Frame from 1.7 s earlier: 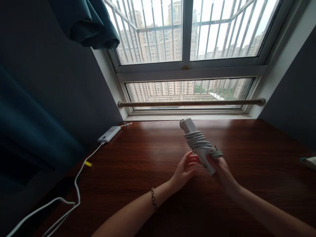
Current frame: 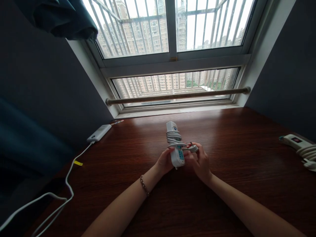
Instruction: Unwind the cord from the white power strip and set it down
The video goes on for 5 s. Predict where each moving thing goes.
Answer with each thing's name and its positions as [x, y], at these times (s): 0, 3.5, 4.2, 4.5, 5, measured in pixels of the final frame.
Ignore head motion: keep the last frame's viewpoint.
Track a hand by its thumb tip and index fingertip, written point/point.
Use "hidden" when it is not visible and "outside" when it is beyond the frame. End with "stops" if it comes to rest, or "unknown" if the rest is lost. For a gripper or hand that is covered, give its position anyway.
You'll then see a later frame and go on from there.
white power strip with cord: [175, 144] [177, 134] [163, 127] [170, 120] [174, 117]
left hand: [174, 148]/[183, 145] [166, 143]/[173, 119] [165, 128]/[163, 134] [172, 124]/[170, 122] [175, 128]/[172, 117]

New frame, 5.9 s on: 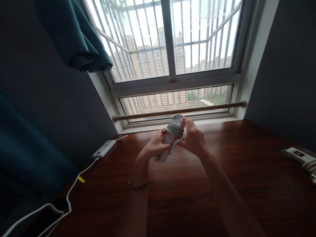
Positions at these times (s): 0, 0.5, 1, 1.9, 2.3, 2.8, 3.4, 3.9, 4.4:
white power strip with cord: [170, 138] [169, 144] [170, 150] [161, 151] [157, 156] [157, 159] [159, 162] stops
left hand: [175, 145]/[171, 134] [170, 132]/[174, 134] [179, 134]/[180, 132] [160, 154]/[166, 144] [155, 159]/[164, 150] [161, 155]/[165, 134] [173, 142]/[169, 138] [169, 135]/[165, 135] [167, 135]/[165, 132]
right hand: [176, 139]/[183, 116] [178, 143]/[179, 118] [185, 136]/[183, 123] [184, 133]/[183, 122] [175, 139]/[174, 128] [177, 140]/[174, 129] [176, 144]/[173, 128] [176, 131]/[179, 127] [170, 143]/[174, 134]

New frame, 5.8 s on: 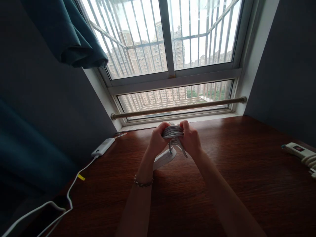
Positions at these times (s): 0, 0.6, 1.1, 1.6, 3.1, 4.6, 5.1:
white power strip with cord: [162, 159] [162, 163] [161, 164] [159, 159] [160, 160] [151, 143] [151, 144]
left hand: [174, 136]/[171, 132] [179, 143]/[177, 135] [176, 143]/[177, 137] [173, 141]/[174, 139] [178, 157]/[177, 157] [158, 143]/[158, 138] [158, 143]/[158, 138]
right hand: [178, 132]/[179, 129] [182, 126]/[180, 117] [218, 110]/[217, 113] unknown

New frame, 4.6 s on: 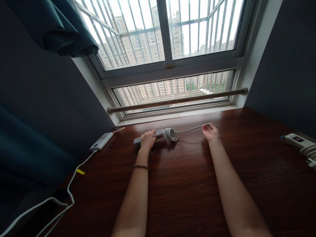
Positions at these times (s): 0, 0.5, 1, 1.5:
left hand: [156, 137]/[156, 131] [156, 136]/[156, 132] [156, 140]/[151, 130] [152, 142]/[149, 131]

